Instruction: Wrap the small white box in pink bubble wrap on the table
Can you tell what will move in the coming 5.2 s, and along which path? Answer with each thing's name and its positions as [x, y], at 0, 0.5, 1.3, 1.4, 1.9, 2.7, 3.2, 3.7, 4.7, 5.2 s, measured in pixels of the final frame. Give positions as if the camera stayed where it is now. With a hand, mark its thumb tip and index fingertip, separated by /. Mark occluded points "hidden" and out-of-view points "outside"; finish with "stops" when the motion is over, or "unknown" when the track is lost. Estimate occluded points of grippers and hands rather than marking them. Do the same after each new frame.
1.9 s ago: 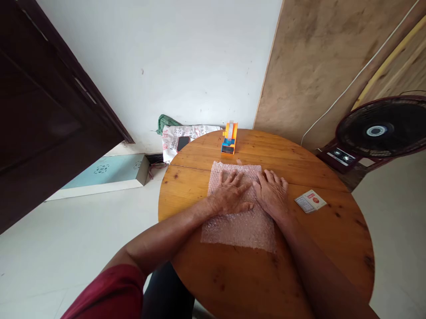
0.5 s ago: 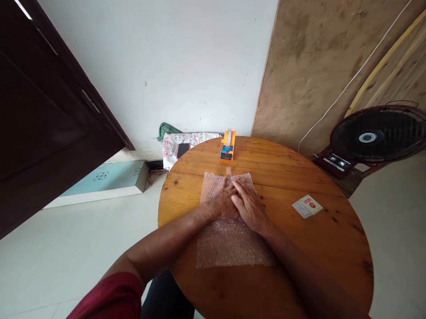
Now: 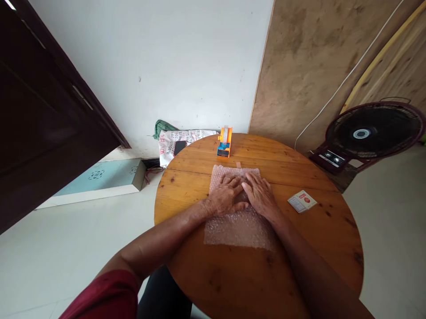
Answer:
left hand: [248, 207]/[247, 186] [247, 202]/[242, 182] [251, 215]/[253, 191] [250, 217]/[253, 191] unknown
right hand: [245, 184]/[245, 175] [252, 183]/[256, 174] [253, 183]/[257, 173] [253, 183]/[257, 174] [255, 183]/[252, 172] [254, 183]/[254, 176] [254, 184]/[254, 175] [254, 184]/[254, 175] [257, 183]/[256, 175] [281, 186]/[284, 174]

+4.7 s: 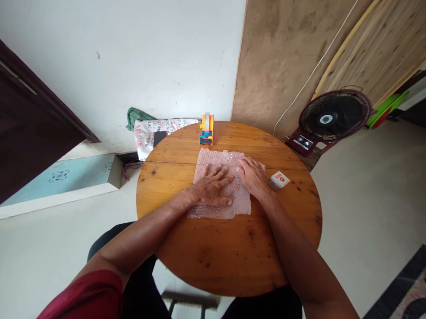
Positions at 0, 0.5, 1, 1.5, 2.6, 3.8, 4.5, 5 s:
small white box with red print: [280, 180] [280, 180] [269, 183] [221, 198] [223, 179] [224, 176] stops
right hand: [240, 168]/[238, 161] [260, 169]/[263, 158] [266, 180]/[269, 167] [218, 201]/[207, 192] [223, 186]/[223, 167] [225, 183]/[225, 166] stops

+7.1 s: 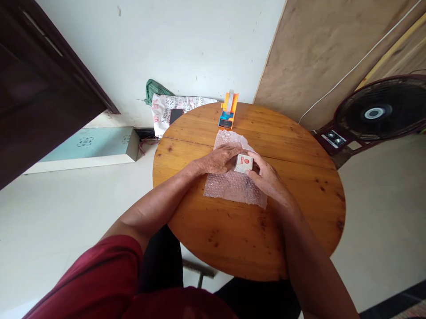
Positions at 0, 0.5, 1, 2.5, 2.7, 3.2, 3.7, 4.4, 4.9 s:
left hand: [231, 163]/[249, 153] [233, 163]/[250, 153] [235, 166]/[251, 154] [236, 170]/[242, 167] [236, 170]/[242, 166] [236, 171]/[244, 166] [236, 171]/[243, 168] [240, 164]/[251, 149] [237, 168]/[253, 153]
right hand: [248, 171]/[245, 152] [252, 169]/[252, 146] [250, 170]/[246, 151] [246, 211]/[247, 201] [248, 199]/[244, 203] [246, 194]/[241, 197] [248, 193]/[242, 196] [255, 174]/[243, 165] [262, 173]/[255, 154]

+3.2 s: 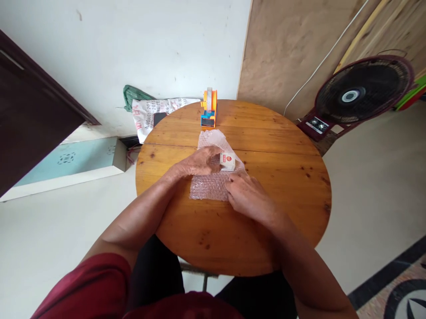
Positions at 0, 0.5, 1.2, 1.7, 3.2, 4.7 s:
pink bubble wrap sheet: [217, 171] [216, 170] [220, 170] [220, 170] [220, 170] [228, 160]
left hand: [221, 169]/[228, 163] [221, 169]/[228, 165] [222, 162]/[233, 145] [220, 166]/[235, 149] [218, 157]/[227, 154] [219, 165]/[222, 165]
right hand: [233, 191]/[230, 195] [235, 189]/[230, 193] [238, 170]/[226, 163] [247, 167]/[238, 149] [237, 168]/[228, 153] [231, 170]/[225, 161]

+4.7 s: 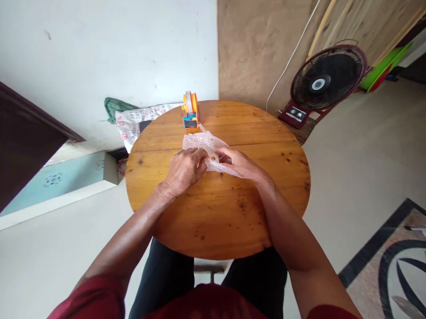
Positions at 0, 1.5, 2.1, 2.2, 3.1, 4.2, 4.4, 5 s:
pink bubble wrap sheet: [210, 155] [207, 161] [204, 159] [203, 159] [200, 160] [206, 158] [208, 155] [217, 152]
small white box with red print: [214, 159] [208, 167] [208, 167] [208, 167] [211, 167] [211, 167] [211, 168] hidden
left hand: [203, 161]/[206, 160] [208, 161]/[200, 163] [206, 161]/[200, 163] [206, 161]/[200, 163] [197, 162]/[196, 161] [196, 166]/[192, 166] [202, 160]/[199, 162] [210, 173]/[209, 176]
right hand: [214, 164]/[209, 156] [219, 162]/[222, 165] [221, 158]/[215, 156] [218, 159]/[212, 158] [212, 172]/[208, 167] [211, 172]/[211, 169] [210, 172]/[211, 169] [219, 177]/[214, 162]

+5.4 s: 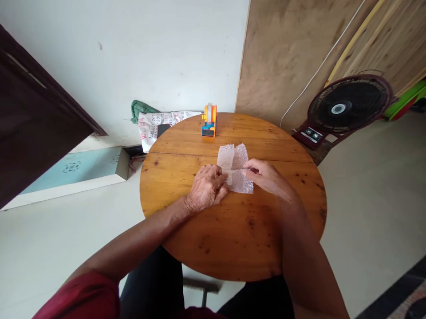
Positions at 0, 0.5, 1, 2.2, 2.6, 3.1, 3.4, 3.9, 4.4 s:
pink bubble wrap sheet: [234, 168] [234, 169] [234, 168] [231, 166] [229, 165] stops
right hand: [244, 173]/[243, 171] [242, 173]/[248, 179] [241, 174]/[248, 177] [236, 170]/[237, 169] [233, 168]/[234, 161] [236, 175]/[231, 157] [235, 178]/[228, 156] [237, 171]/[234, 152] [241, 166]/[234, 164]

